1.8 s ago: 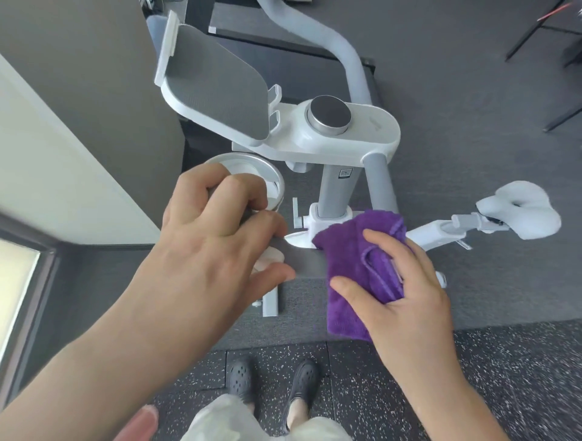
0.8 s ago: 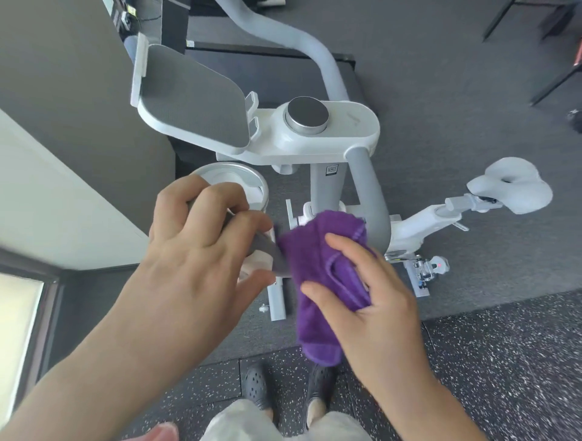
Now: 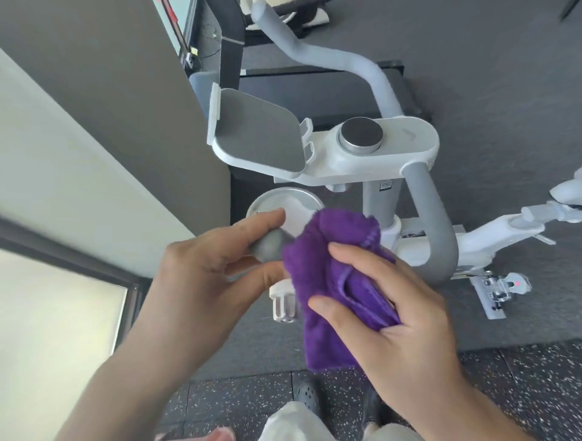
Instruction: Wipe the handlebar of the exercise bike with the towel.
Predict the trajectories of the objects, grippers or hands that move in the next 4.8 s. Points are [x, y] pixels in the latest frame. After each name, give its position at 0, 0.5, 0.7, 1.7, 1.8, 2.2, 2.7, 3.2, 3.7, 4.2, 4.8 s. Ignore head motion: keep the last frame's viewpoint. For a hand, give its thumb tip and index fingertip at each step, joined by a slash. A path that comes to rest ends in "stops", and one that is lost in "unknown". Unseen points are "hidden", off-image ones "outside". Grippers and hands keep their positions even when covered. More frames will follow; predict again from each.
purple towel: [341, 282] [334, 279] [318, 257] [338, 287] [320, 267] [304, 263] [325, 274] [398, 285] [463, 257] [432, 237] [451, 237]
left hand: [292, 273]/[288, 215] [277, 248]/[280, 221] [282, 237]/[282, 222] [307, 313]/[268, 257] [306, 309]/[261, 251] [304, 314]/[256, 249] [304, 314]/[256, 252] [340, 302]/[254, 260] [406, 270]/[361, 254] [401, 267]/[352, 250] [397, 269]/[353, 249]
right hand: [319, 303]/[333, 250] [317, 313]/[322, 267] [287, 296]/[310, 235] [329, 311]/[310, 258] [310, 286]/[293, 234] [300, 284]/[277, 241] [319, 295]/[312, 257] [393, 308]/[375, 275] [457, 270]/[434, 244] [421, 252]/[403, 237] [449, 248]/[422, 224]

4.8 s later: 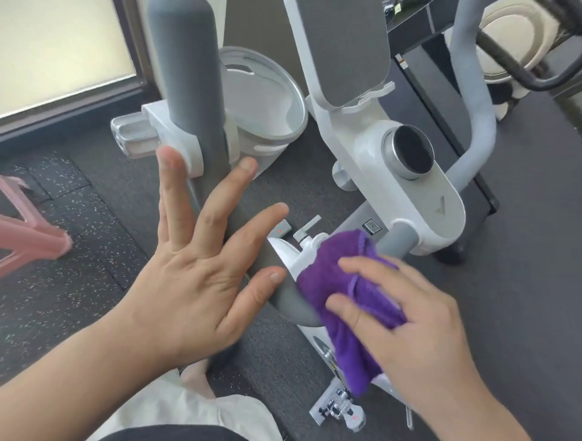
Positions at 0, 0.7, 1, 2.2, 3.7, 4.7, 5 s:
purple towel: [350, 296] [392, 246] [383, 248] [388, 315] [344, 330] [258, 267] [275, 320]
left hand: [274, 254]/[270, 199] [276, 255]/[270, 201] [275, 256]/[273, 202] [277, 258]/[272, 199] [276, 269]/[271, 205] [150, 219]/[169, 184] [151, 221]/[172, 177]
right hand: [335, 300]/[346, 258] [374, 247]/[375, 215] [360, 245]/[356, 214] [377, 322]/[394, 299] [329, 335]/[361, 302] [236, 265]/[290, 253] [264, 301]/[316, 300]

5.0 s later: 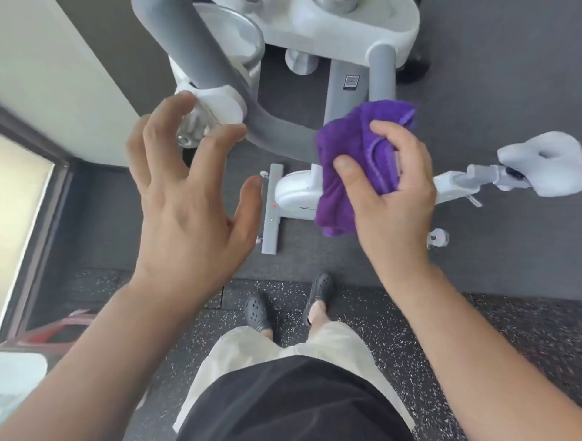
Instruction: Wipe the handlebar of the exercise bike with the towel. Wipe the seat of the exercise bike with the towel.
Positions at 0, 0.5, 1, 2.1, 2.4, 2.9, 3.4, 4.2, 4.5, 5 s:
purple towel: [359, 164] [373, 239] outside outside outside outside outside outside outside outside
left hand: [243, 171]/[227, 136] [351, 248]/[330, 208] outside/[555, 348] outside outside outside outside outside outside outside
right hand: [344, 158]/[372, 131] [365, 245]/[388, 210] outside outside outside outside outside outside outside outside

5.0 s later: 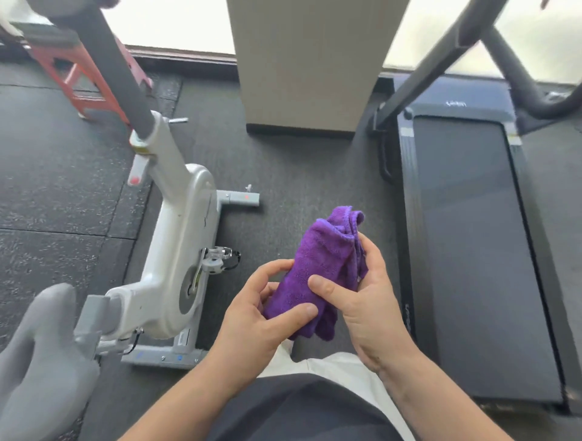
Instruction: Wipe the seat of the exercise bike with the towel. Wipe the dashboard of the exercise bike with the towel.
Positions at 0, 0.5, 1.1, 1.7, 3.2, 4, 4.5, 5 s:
purple towel: [318, 271] [277, 113] outside outside outside outside stops
left hand: [313, 313]/[297, 265] [288, 143]/[258, 114] outside outside [90, 9]/outside [88, 7]/outside [91, 13]/outside [90, 14]/outside
right hand: [310, 285]/[342, 234] [276, 117]/[285, 88] outside outside outside outside outside outside

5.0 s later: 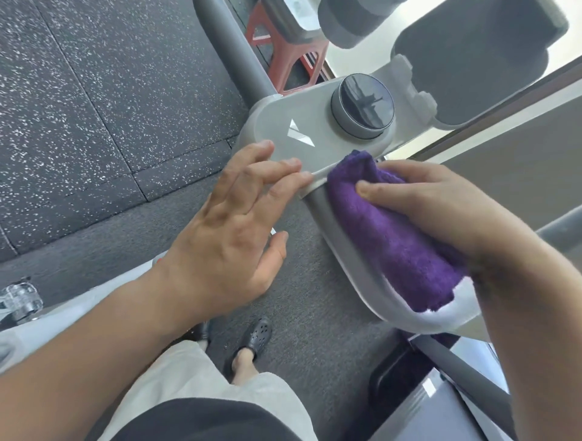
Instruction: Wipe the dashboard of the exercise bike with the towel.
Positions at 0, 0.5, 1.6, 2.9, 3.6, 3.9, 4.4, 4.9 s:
purple towel: [393, 232] [332, 240] [410, 363] [508, 318] [491, 303] [449, 301] [455, 319] outside
left hand: [278, 228]/[296, 172] [276, 230]/[290, 168] [285, 234]/[300, 180] [372, 291]/[360, 262] [372, 294]/[362, 263] [373, 293]/[362, 263] [372, 297]/[363, 266] [377, 298]/[370, 275]
right hand: [355, 192]/[347, 191] [310, 218]/[315, 196] [394, 330]/[394, 293] [488, 284]/[478, 255] [438, 253]/[441, 251] [392, 259]/[396, 258] [401, 264]/[406, 266] outside

